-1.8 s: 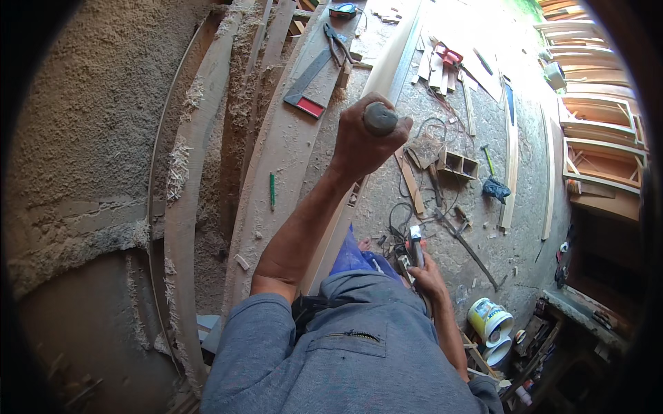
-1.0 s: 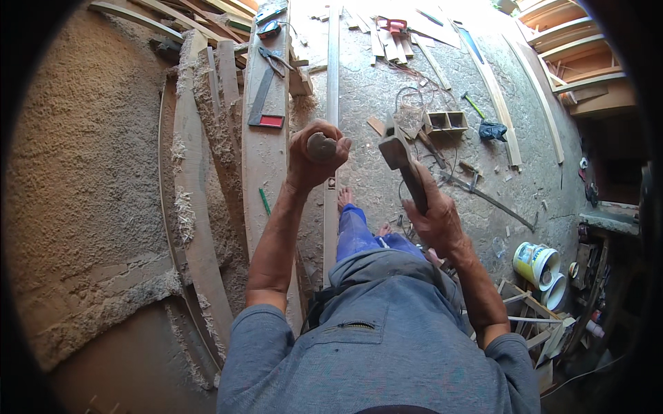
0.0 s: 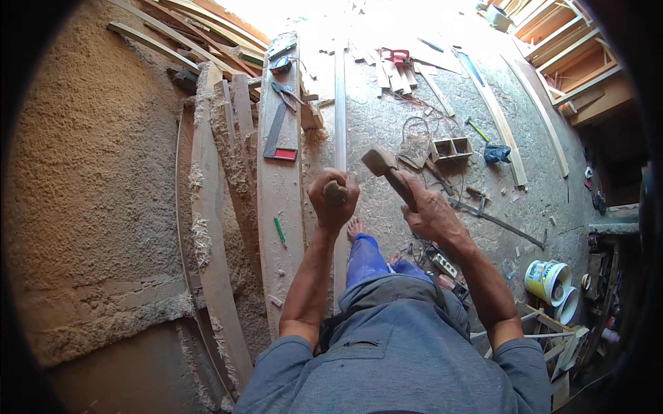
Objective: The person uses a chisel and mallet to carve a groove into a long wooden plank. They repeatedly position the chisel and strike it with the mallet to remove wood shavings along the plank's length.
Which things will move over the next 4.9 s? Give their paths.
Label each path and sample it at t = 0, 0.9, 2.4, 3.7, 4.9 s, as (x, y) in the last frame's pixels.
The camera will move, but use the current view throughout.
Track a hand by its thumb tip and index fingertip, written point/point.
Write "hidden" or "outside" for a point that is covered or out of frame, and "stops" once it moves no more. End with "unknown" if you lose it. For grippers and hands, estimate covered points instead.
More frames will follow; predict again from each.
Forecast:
chisel with round-ended handle: (335, 193) (321, 142) (313, 234) (318, 126) (332, 113)
wooden-handled hatchet used as a mallet: (397, 182) (426, 227) (427, 230) (425, 230) (412, 214)
left hand: (352, 176)/(343, 183) (325, 97)/(325, 99) (337, 221)/(334, 214) (336, 115)/(326, 112) (348, 107)/(337, 109)
right hand: (405, 205)/(403, 172) (418, 242)/(421, 226) (419, 242)/(422, 230) (418, 243)/(420, 231) (412, 219)/(413, 223)

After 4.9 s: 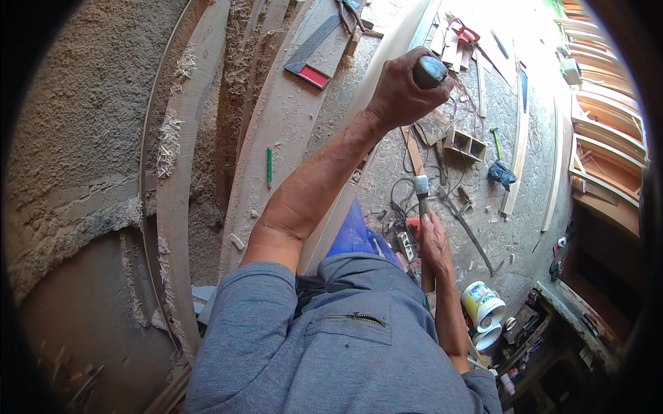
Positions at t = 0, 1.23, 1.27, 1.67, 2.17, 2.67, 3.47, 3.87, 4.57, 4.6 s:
chisel with round-ended handle: (426, 76) (439, 98) (443, 97) (439, 94) (458, 84) (461, 99) (412, 77) (339, 105) (289, 277) (289, 274)
wooden-handled hatchet used as a mallet: (424, 212) (482, 160) (484, 165) (484, 148) (416, 199) (408, 197) (412, 214) (410, 197) (282, 200) (282, 200)
left hand: (450, 85)/(435, 75) (465, 114)/(454, 98) (465, 112)/(454, 97) (460, 113)/(449, 99) (469, 96)/(459, 89) (470, 112)/(462, 102) (449, 81)/(436, 77) (370, 116)/(353, 111) (336, 248)/(323, 241) (336, 248)/(323, 240)
right hand: (422, 218)/(419, 220) (464, 174)/(479, 144) (463, 176)/(477, 148) (472, 167)/(485, 134) (420, 181)/(412, 186) (400, 170)/(407, 172) (400, 200)/(405, 201) (394, 197)/(406, 184) (288, 210)/(279, 209) (289, 211)/(279, 210)

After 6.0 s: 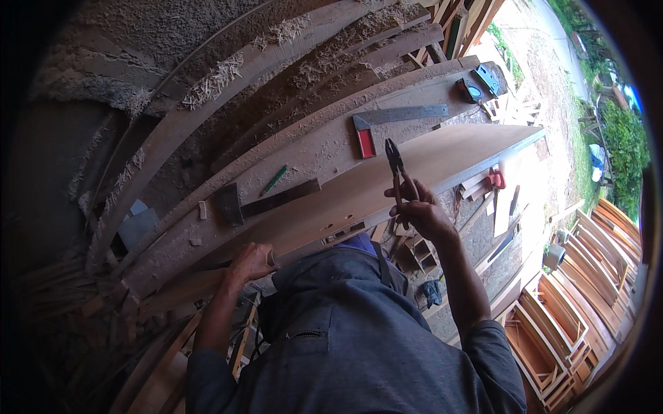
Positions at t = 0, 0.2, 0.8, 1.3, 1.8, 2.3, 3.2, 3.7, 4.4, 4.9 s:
chisel with round-ended handle: (233, 265) (237, 265) (242, 267) (245, 267) (246, 268) (247, 269) (247, 267) (248, 268) (248, 267) (242, 266)
metal pliers: (400, 176) (383, 190) (378, 215) (383, 228) (378, 230) (373, 235) (375, 225) (376, 230) (367, 233) (333, 142)
left hand: (280, 269)/(268, 256) (284, 271)/(273, 257) (290, 274)/(278, 259) (291, 275)/(281, 258) (293, 276)/(282, 259) (294, 278)/(283, 260) (291, 276)/(283, 257) (292, 277)/(285, 257) (292, 276)/(285, 258) (288, 273)/(281, 258)
right hand: (404, 204)/(398, 179) (391, 221)/(383, 202) (396, 225)/(390, 216) (400, 238)/(400, 229) (416, 236)/(379, 222) (393, 239)/(383, 226) (410, 223)/(401, 223) (419, 234)/(400, 225) (403, 228)/(374, 220) (366, 136)/(360, 131)

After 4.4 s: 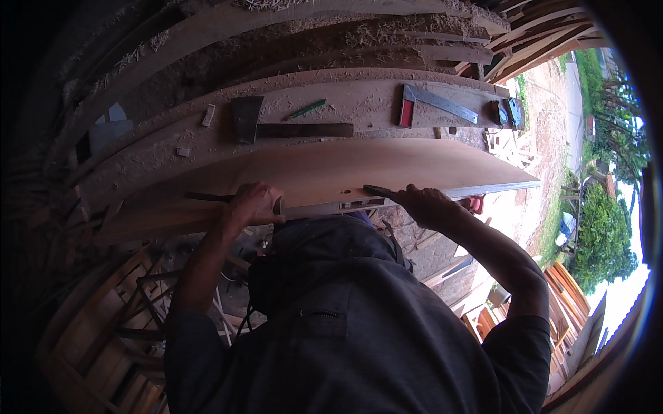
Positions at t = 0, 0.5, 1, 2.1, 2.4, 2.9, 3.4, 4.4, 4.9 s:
chisel with round-ended handle: (232, 200) (226, 196) (221, 184) (224, 160) (227, 150) (433, 131) (462, 171) (455, 177) (384, 182)
wooden-handled hatchet used as a mallet: (285, 128) (285, 128) (285, 128) (295, 121) (355, 118) (397, 287) (386, 278) (440, 291) (469, 250)
metal pliers: (390, 194) (409, 90) (456, 117) (464, 127) stops
left hand: (281, 223)/(277, 200) (276, 219)/(272, 200) (274, 205)/(268, 189) (268, 190)/(263, 173) (270, 189)/(266, 169) (448, 173)/(437, 148) (459, 204)/(471, 182) (460, 200)/(461, 182) (436, 204)/(446, 200)
right hand: (413, 205)/(388, 187) (415, 105)/(410, 99) (435, 106)/(442, 118) (276, 135)/(277, 125) (325, 156)/(337, 136) (360, 268)/(375, 263) (349, 265)/(362, 261) (382, 267)/(418, 265) (413, 247)/(447, 236)

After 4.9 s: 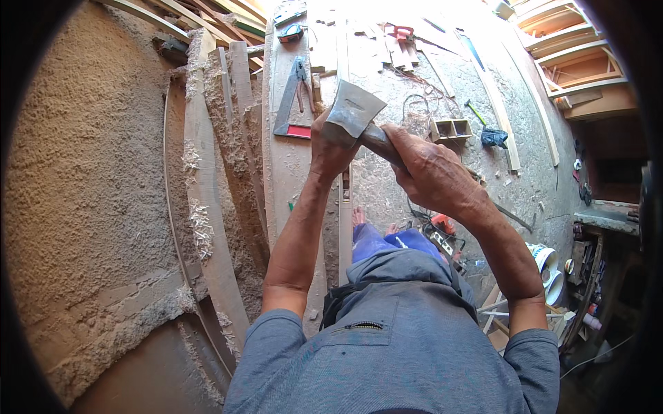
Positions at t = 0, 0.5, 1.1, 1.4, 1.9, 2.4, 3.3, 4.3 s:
chisel with round-ended handle: (345, 180) (344, 113) (344, 106) (347, 185) (340, 110) (356, 104) (347, 164) (346, 120)
wooden-handled hatchet used as a mallet: (379, 140) (459, 105) (481, 14) (385, 136) outside (561, 42) (376, 110) (430, 148)
left hand: (367, 128)/(363, 119) (360, 93)/(355, 97) (365, 95)/(358, 102) (373, 119)/(364, 106) (360, 91)/(356, 96) (376, 101)/(365, 105) (367, 118)/(359, 116) (357, 87)/(351, 90)
right hand: (398, 165)/(389, 130) (407, 29)/(417, 1) unknown

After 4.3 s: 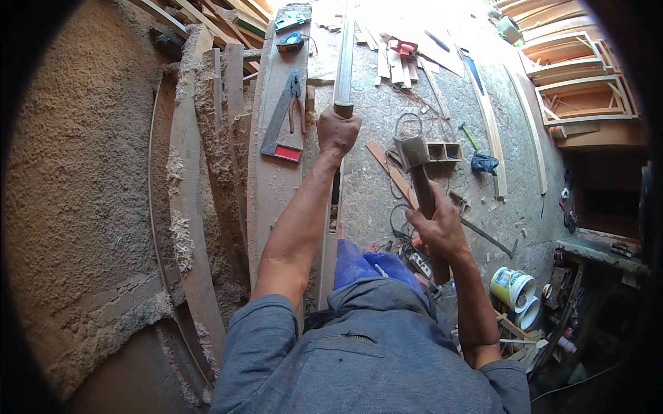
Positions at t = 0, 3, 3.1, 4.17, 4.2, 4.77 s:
chisel with round-ended handle: (340, 145) (336, 146) (333, 186) (334, 131) (333, 131) (339, 138)
wooden-handled hatchet used as a mallet: (423, 191) (459, 134) (364, 137) (533, 108) (586, 118) (408, 164)
left hand: (356, 111)/(349, 113) (361, 128)/(357, 126) (358, 118)/(353, 118) (350, 121)/(342, 123) (349, 118)/(341, 120) (355, 139)/(345, 138)
right hand: (414, 210)/(421, 181) (418, 95)/(430, 73) (387, 164)/(377, 139) (431, 171)/(447, 103) (450, 152)/(470, 75) (415, 206)/(421, 149)

